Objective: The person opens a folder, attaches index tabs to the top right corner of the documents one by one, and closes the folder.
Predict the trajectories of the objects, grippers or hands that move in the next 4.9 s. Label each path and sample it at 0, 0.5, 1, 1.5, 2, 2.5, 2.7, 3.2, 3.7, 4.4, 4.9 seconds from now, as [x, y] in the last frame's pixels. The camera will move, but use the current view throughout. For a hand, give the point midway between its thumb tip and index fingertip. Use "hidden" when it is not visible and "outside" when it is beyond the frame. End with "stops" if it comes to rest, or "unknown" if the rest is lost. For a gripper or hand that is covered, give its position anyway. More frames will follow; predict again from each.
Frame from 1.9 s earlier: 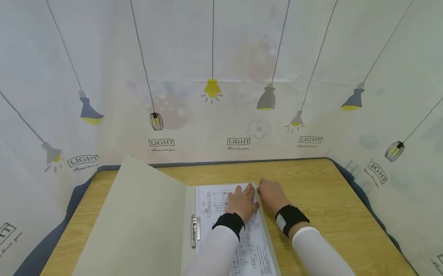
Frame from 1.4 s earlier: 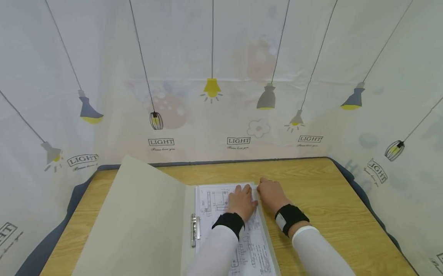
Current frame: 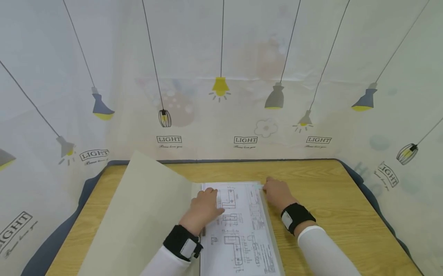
light blue index tab: [261, 186] [260, 186] [262, 187] [268, 186] [268, 186] [267, 187] [267, 187] [269, 179] [261, 182] [258, 183] [257, 184]
left hand: [221, 198] [208, 212] [207, 214] [207, 214] [207, 214] [207, 214] [207, 214] [207, 213] [209, 213] [243, 193] [251, 194]
right hand: [265, 187] [263, 186] [266, 188] [274, 186] [270, 183] [271, 185] [271, 186] [270, 178] [263, 178] [260, 178] [260, 180]

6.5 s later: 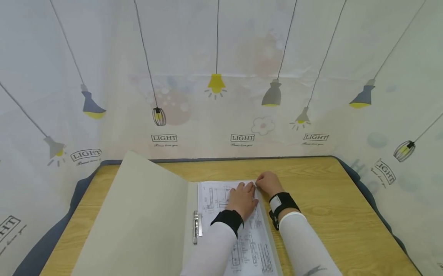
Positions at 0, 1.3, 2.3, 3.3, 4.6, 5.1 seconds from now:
left hand: [255, 190] [255, 189] [250, 188] [205, 207] [202, 214] [202, 213]
right hand: [258, 181] [257, 186] [265, 187] [266, 187] [263, 183] [269, 212]

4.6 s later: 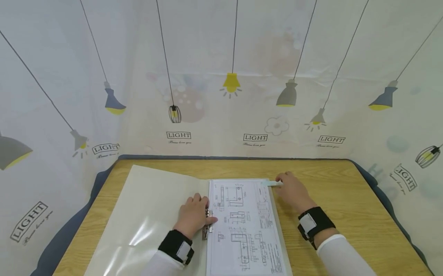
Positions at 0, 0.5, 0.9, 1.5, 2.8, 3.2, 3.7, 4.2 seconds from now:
left hand: [213, 211] [213, 210] [213, 210] [213, 209] [249, 251] [254, 253] [257, 254] [246, 234]
right hand: [275, 183] [280, 213] [279, 221] stops

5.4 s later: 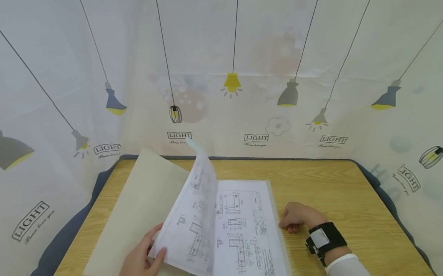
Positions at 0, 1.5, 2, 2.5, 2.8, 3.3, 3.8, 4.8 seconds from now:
light blue index tab: [193, 145] [149, 173] stops
technical drawing sheet: [188, 219] [183, 225] stops
left hand: [170, 232] [152, 254] [152, 254] [157, 243] [190, 234] [242, 230] [241, 211] [212, 214]

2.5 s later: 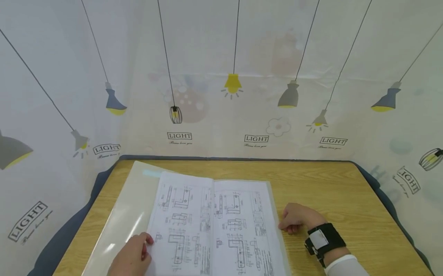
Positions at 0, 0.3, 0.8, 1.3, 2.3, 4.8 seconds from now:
left hand: [156, 245] [190, 236] [242, 231] [242, 212] [212, 214] [213, 214]
right hand: [280, 223] [280, 224] [281, 223] [281, 223] [281, 224] outside

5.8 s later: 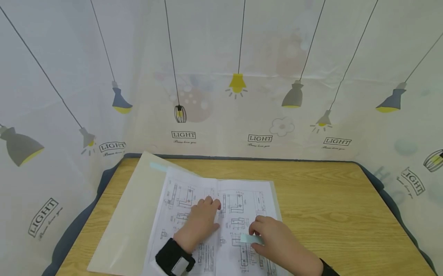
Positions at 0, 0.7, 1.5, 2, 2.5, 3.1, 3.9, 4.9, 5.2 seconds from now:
pad of light blue index tabs: [251, 239] [249, 235] [247, 238] [242, 238] [242, 239] [244, 239] hidden hidden hidden
light blue index tab: hidden hidden hidden hidden hidden [248, 234] [256, 212] stops
left hand: [222, 213] [241, 231] [240, 233] [239, 233] [239, 234] [239, 234] [250, 272] outside unknown
right hand: [250, 237] [247, 233] [244, 235] [244, 232] [244, 233] [244, 227] [257, 210] stops

